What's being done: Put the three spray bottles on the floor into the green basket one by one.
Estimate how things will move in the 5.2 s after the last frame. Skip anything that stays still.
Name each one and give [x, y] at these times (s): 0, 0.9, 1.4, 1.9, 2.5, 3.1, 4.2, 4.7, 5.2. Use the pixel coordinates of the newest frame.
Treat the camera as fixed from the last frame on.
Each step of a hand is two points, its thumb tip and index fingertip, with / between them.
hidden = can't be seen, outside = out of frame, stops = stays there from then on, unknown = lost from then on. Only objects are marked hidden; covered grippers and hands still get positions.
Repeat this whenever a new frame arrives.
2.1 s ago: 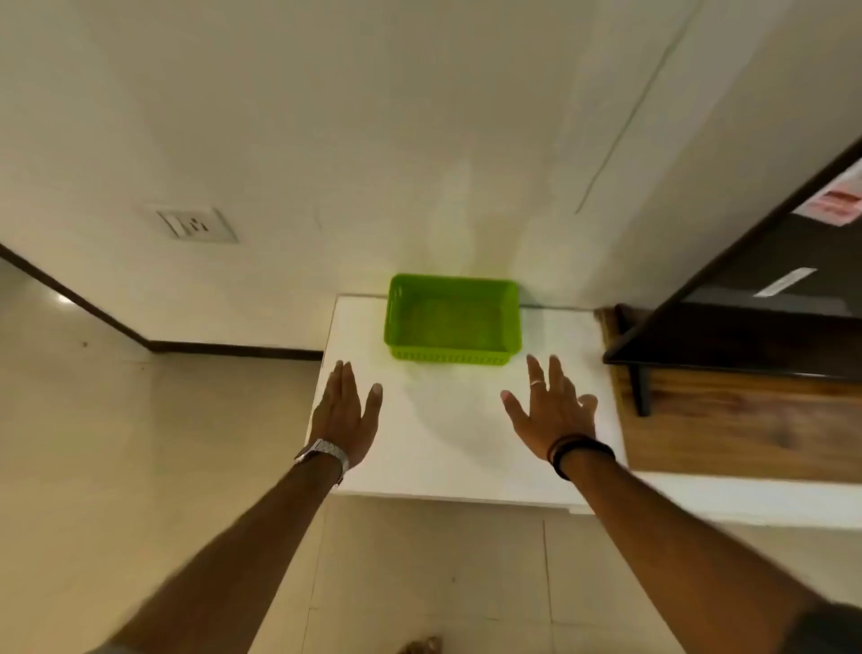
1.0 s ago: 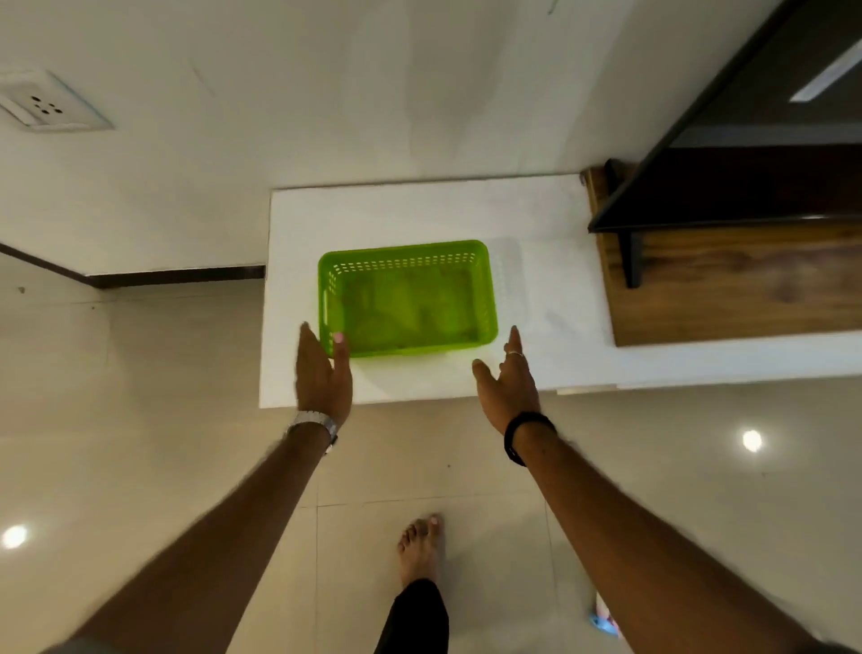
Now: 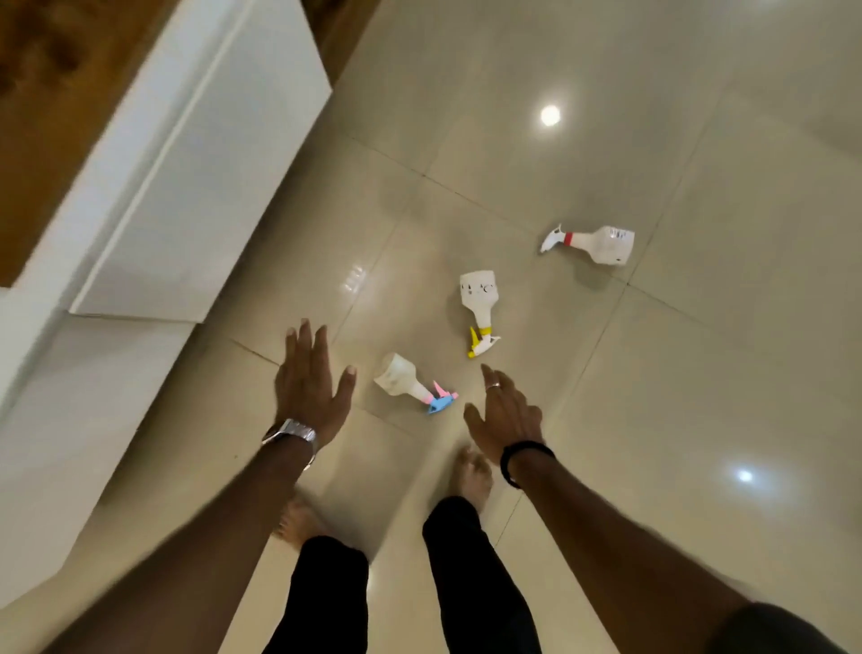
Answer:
spray bottle with blue and pink head: [408, 382] [413, 382] [449, 333] [109, 248] outside outside outside stops
left hand: [357, 369]/[328, 330] [400, 399]/[412, 370] [450, 362]/[432, 316] [153, 308]/[30, 253] outside outside [177, 538]/[162, 505] [459, 327]/[448, 289] [479, 310]/[477, 266]
right hand: [471, 404]/[489, 367] [430, 403]/[427, 417] [458, 321]/[445, 338] [58, 245]/[97, 241] outside outside [174, 490]/[178, 432] [499, 339]/[512, 307] [485, 330]/[495, 314]

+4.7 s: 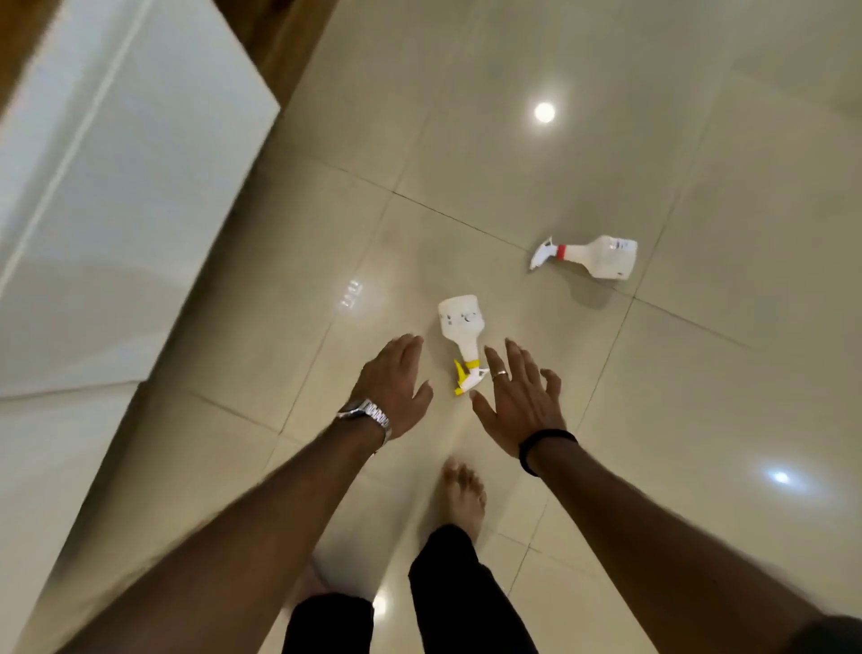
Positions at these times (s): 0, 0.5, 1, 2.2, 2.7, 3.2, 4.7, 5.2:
spray bottle with yellow and white head: [463, 334] [468, 325] [455, 332] outside outside outside hidden hidden
left hand: [428, 380]/[414, 333] [463, 343]/[459, 292] [459, 328]/[432, 298] outside outside outside [586, 229]/[563, 180] [585, 242]/[571, 206]
right hand: [477, 392]/[492, 349] [472, 364]/[484, 344] [479, 358]/[473, 341] outside outside outside [673, 268]/[691, 232] [634, 250]/[643, 212]

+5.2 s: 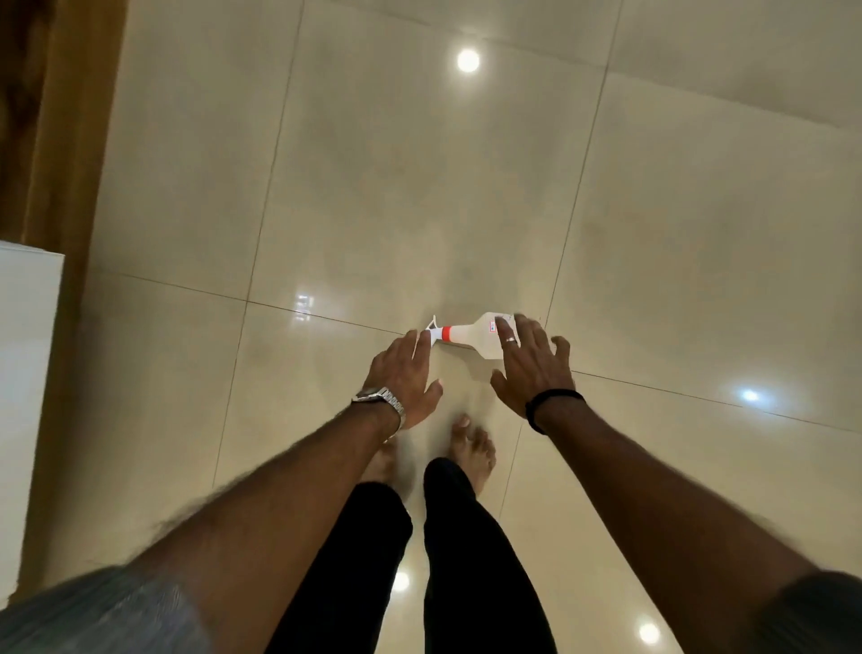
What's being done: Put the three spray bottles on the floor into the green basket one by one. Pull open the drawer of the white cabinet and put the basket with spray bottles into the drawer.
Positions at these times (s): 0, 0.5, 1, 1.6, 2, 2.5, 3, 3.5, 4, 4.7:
spray bottle with white head and red collar: [482, 334] [473, 339] [367, 386] outside outside outside outside outside outside outside
left hand: [439, 377]/[422, 327] [446, 384]/[436, 350] [331, 414]/[358, 412] outside outside outside outside outside outside outside
right hand: [499, 369]/[505, 317] [474, 371]/[491, 329] [331, 442]/[376, 372] outside outside outside outside outside outside outside

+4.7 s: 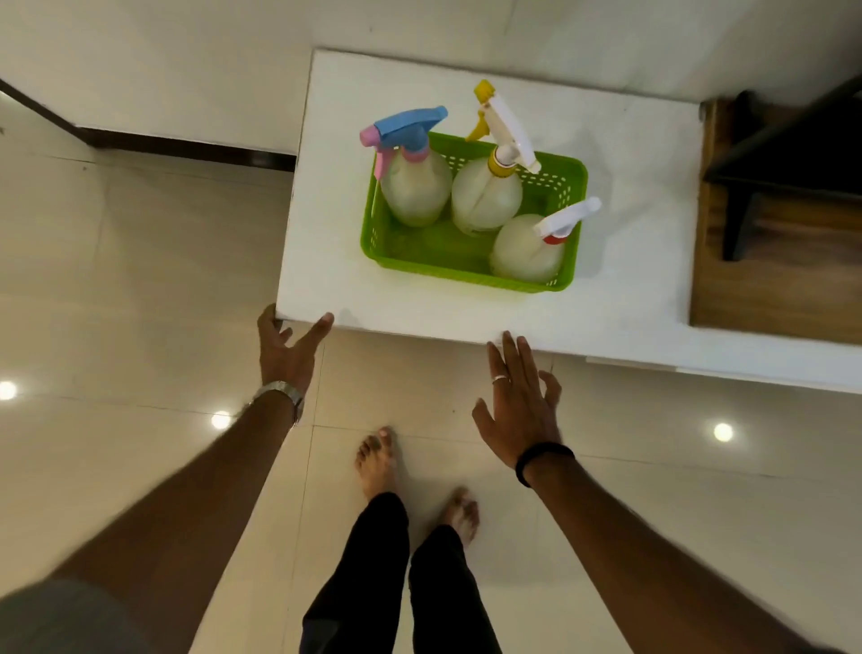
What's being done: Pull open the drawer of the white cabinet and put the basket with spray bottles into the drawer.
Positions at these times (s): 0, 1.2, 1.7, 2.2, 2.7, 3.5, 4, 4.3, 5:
green plastic basket: [473, 216] [473, 216] [473, 216] [473, 216] [473, 216] [473, 216] [473, 216] [473, 221] [441, 446]
white cabinet drawer: hidden [472, 373] [469, 403] [466, 436] [465, 450] [460, 464] stops
left hand: [329, 315]/[290, 306] [424, 457]/[395, 397] [420, 517]/[388, 452] [414, 581]/[383, 511] [421, 608]/[389, 529] [409, 536]/[394, 486] [347, 209]/[349, 217] [356, 228]/[370, 233] [334, 476]/[339, 469]
right hand: [487, 404]/[497, 346] [482, 455]/[511, 391] [479, 515]/[503, 449] [477, 571]/[499, 506] [464, 595]/[500, 532] [480, 524]/[501, 483] [590, 240]/[601, 226] [575, 261]/[557, 266] [527, 489]/[519, 476]

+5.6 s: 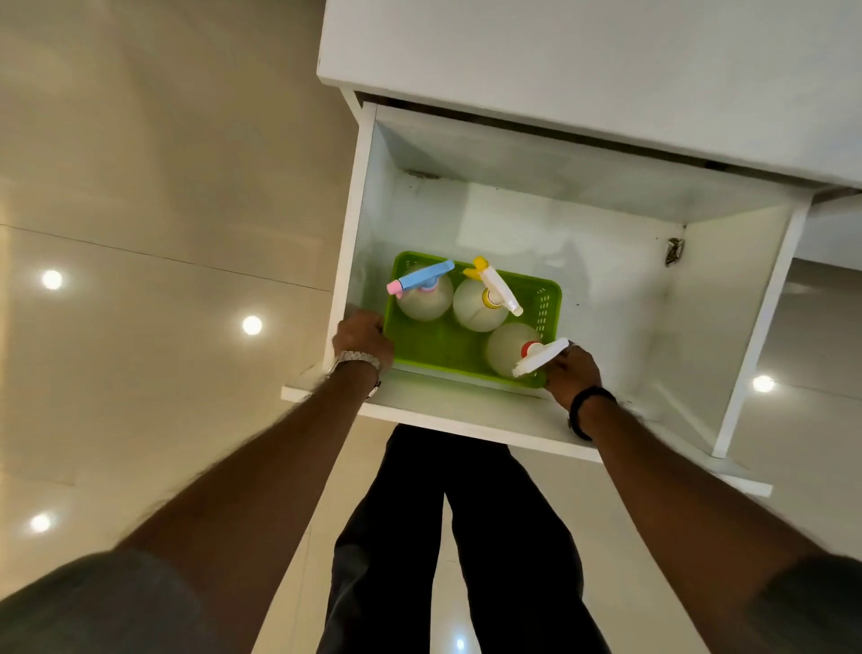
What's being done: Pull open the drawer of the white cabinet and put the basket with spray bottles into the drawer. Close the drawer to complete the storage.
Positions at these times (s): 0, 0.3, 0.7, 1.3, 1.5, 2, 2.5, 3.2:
green plastic basket: [470, 321] [458, 318] [453, 319] [460, 315] stops
white cabinet drawer: [552, 297] [552, 297] [552, 297] [552, 297] [552, 297] [567, 291] [572, 259] [588, 198]
left hand: [380, 344]/[386, 343] [387, 346]/[394, 338] [386, 349]/[396, 350] [404, 446]/[382, 397] [437, 454]/[371, 409] [449, 371]/[389, 377] [469, 415]/[453, 328] [502, 265]/[483, 183]
right hand: [542, 362]/[540, 353] [528, 360]/[526, 351] [527, 374]/[517, 344] [572, 470]/[571, 433] [586, 483]/[646, 452] [584, 400]/[589, 427] [539, 414]/[590, 352] [562, 294]/[625, 228]

